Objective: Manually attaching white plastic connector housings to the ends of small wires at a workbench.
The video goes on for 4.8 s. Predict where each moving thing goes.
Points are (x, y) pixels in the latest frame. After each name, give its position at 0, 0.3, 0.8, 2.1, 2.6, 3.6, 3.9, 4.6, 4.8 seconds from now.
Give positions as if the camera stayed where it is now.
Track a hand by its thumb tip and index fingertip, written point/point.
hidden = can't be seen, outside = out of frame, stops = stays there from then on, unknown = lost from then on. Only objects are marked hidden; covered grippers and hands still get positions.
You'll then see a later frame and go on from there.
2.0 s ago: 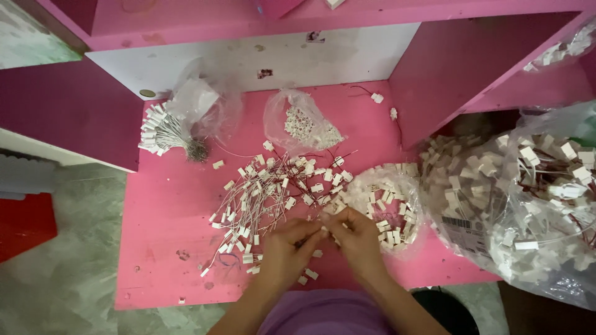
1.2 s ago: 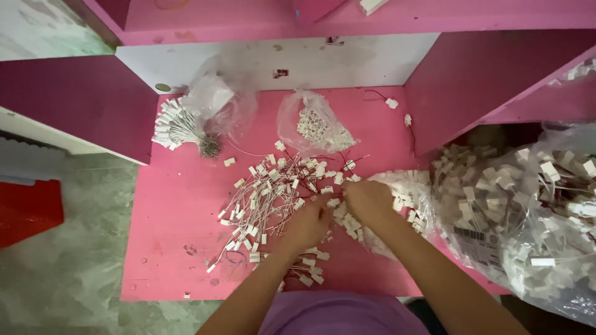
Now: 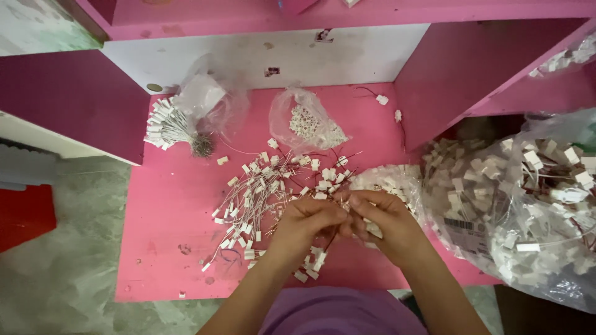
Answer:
red wire lead with white socket: (326, 248) (319, 245) (323, 238) (311, 232) (313, 231) (319, 225) stops
white plastic connector housing: hidden hidden hidden (351, 223) (342, 214) (341, 222) (337, 227) (333, 229) (332, 231)
left hand: (340, 213)/(347, 220) (330, 211)/(340, 219) (330, 214)/(341, 220) (316, 218)/(320, 227) (317, 219)/(321, 228) (315, 224)/(318, 234) (317, 227)/(320, 235) (317, 228)/(319, 233) (315, 234)/(313, 239)
right hand: (356, 200)/(341, 202) (352, 199)/(347, 205) (350, 201)/(341, 203) (351, 207)/(334, 194) (339, 225)/(335, 210) (343, 232)/(331, 215) (337, 237)/(330, 221) (332, 238)/(327, 222) (330, 240)/(325, 225)

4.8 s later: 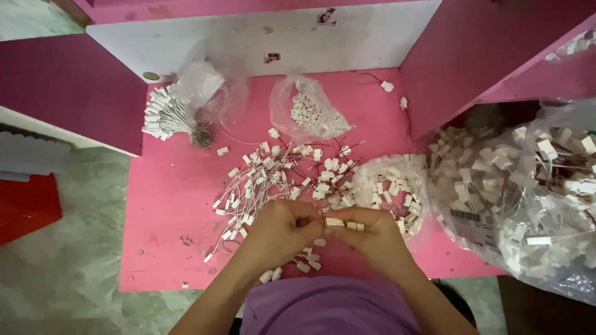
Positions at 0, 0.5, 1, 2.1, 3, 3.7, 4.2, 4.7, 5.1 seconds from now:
red wire lead with white socket: (321, 221) (325, 204) (337, 231) (327, 219) (333, 216) (332, 217) (328, 220) (328, 230) (304, 242)
white plastic connector housing: (334, 222) (355, 200) (353, 219) (334, 209) (337, 210) (335, 211) (331, 214) (338, 216) (304, 230)
white wire lead with plug: hidden hidden hidden hidden hidden hidden hidden (224, 209) (285, 214)
left hand: (318, 226)/(315, 230) (302, 189)/(307, 188) (314, 216)/(307, 210) (327, 213)/(330, 202) (332, 220)/(330, 201) (330, 218)/(332, 202) (319, 223)/(322, 209) (226, 194)/(227, 198) (290, 209)/(294, 211)
right hand: (333, 232)/(328, 216) (358, 207)/(348, 202) (351, 211)/(348, 220) (340, 213)/(334, 211) (345, 202)/(344, 209) (342, 203)/(342, 210) (336, 209)/(334, 214) (339, 203)/(334, 205) (300, 218)/(298, 225)

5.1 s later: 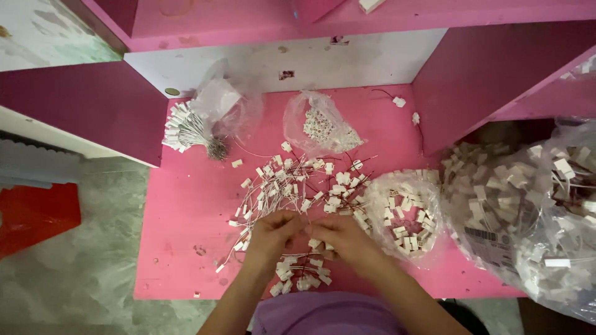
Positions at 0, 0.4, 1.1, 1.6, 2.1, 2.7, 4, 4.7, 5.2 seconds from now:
red wire lead with white socket: (314, 255) (315, 279) (341, 229) (343, 221) (341, 222) (344, 218) (355, 197) (341, 224) (342, 227)
white plastic connector housing: (315, 243) (315, 266) (346, 220) (347, 214) (343, 216) (349, 210) (360, 218) (340, 218) (342, 219)
white wire lead with plug: (296, 226) (300, 223) (326, 224) (334, 225) (331, 225) (334, 219) (341, 223) (322, 226) (322, 229)
left hand: (301, 221)/(304, 223) (293, 195)/(299, 192) (332, 223)/(338, 226) (331, 234)/(327, 241) (331, 230)/(328, 240) (332, 224)/(332, 228) (337, 234)/(335, 218) (332, 227)/(330, 228) (335, 226)/(332, 227)
right hand: (311, 230)/(308, 237) (306, 254)/(309, 256) (346, 205)/(340, 210) (354, 198)/(344, 210) (343, 209)/(339, 208) (358, 200)/(349, 202) (371, 219)/(369, 210) (348, 210)/(341, 210) (350, 206)/(341, 219)

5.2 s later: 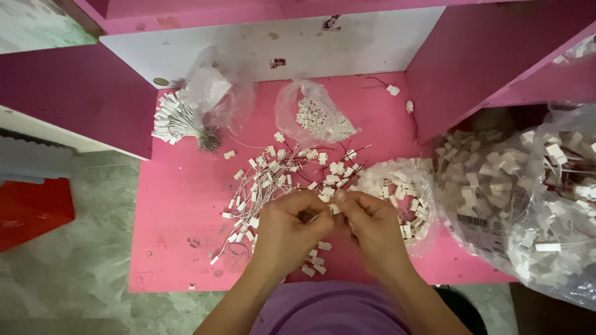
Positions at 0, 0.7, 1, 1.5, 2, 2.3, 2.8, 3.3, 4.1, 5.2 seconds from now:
red wire lead with white socket: (334, 216) (340, 246) (336, 231) (332, 219) (329, 236) (333, 236) (324, 237) (326, 238) (375, 220) (355, 237)
white plastic connector housing: (334, 208) (337, 205) (342, 204) (339, 203) (336, 206) (335, 207) (336, 205) (334, 205) (382, 204) (357, 219)
white wire lead with plug: (314, 219) (322, 214) (327, 211) (327, 211) (317, 218) (318, 216) (315, 213) (316, 215) (354, 229) (335, 241)
left hand: (326, 215)/(323, 216) (313, 209)/(319, 206) (322, 218)/(323, 205) (324, 232)/(327, 216) (326, 219)/(322, 207) (328, 214)/(324, 207) (323, 211)/(320, 204) (326, 212)/(322, 207) (311, 222)/(310, 216) (316, 213)/(308, 207)
right hand: (342, 195)/(333, 208) (345, 193)/(337, 203) (352, 190)/(343, 201) (351, 192)/(339, 199) (346, 194)/(338, 203) (344, 196)/(337, 202) (347, 192)/(339, 204) (345, 190)/(336, 206) (387, 195)/(381, 201) (356, 207)/(350, 215)

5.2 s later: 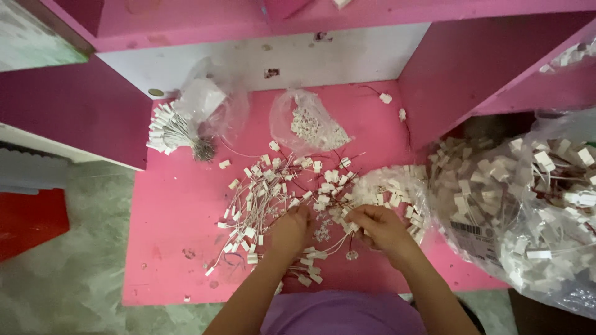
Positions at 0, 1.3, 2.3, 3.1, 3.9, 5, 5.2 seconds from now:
red wire lead with white socket: (352, 244) (336, 220) (315, 253) hidden hidden hidden hidden
white plastic connector housing: (354, 226) (337, 211) (319, 244) hidden hidden hidden hidden
white wire lead with plug: (332, 248) (320, 214) (300, 255) hidden hidden hidden hidden
red wire lead with white socket: hidden hidden hidden (319, 180) (332, 214) (320, 249) (317, 254)
left hand: (314, 220)/(306, 214) (333, 217)/(332, 202) (305, 261)/(303, 254) (310, 178)/(308, 185) (324, 200)/(329, 199) (342, 216)/(352, 221) (342, 223)/(349, 230)
right hand: (353, 214)/(348, 221) (346, 205)/(341, 208) (323, 243)/(323, 242) (341, 195)/(332, 197) (339, 208)/(337, 224) (356, 202)/(350, 207) (351, 207)/(341, 210)

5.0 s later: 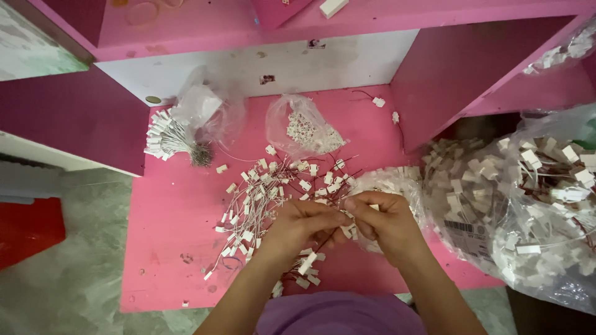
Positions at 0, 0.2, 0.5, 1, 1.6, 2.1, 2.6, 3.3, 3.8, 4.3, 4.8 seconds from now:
red wire lead with white socket: (317, 249) (313, 255) (330, 222) (327, 220) (326, 220) (324, 223) (322, 225) (324, 219) (334, 220) (329, 218) (338, 218)
white plastic connector housing: hidden hidden hidden (355, 226) (344, 216) (345, 217) (338, 220) (338, 216) (357, 218) (359, 219) (346, 214)
left hand: (337, 217)/(347, 222) (337, 223)/(344, 231) (338, 223)/(343, 226) (322, 228)/(323, 233) (322, 226)/(321, 234) (322, 228)/(318, 236) (323, 227)/(321, 234) (324, 223)/(326, 232) (321, 216)/(319, 215) (310, 218)/(305, 208) (338, 216)/(342, 205)
right hand: (351, 203)/(345, 208) (346, 207)/(337, 211) (346, 204)/(339, 208) (353, 209)/(340, 206) (343, 226)/(332, 212) (348, 225)/(337, 215) (341, 228)/(332, 215) (340, 226)/(333, 210) (360, 221)/(350, 212) (364, 222)/(354, 214) (359, 221)/(353, 213)

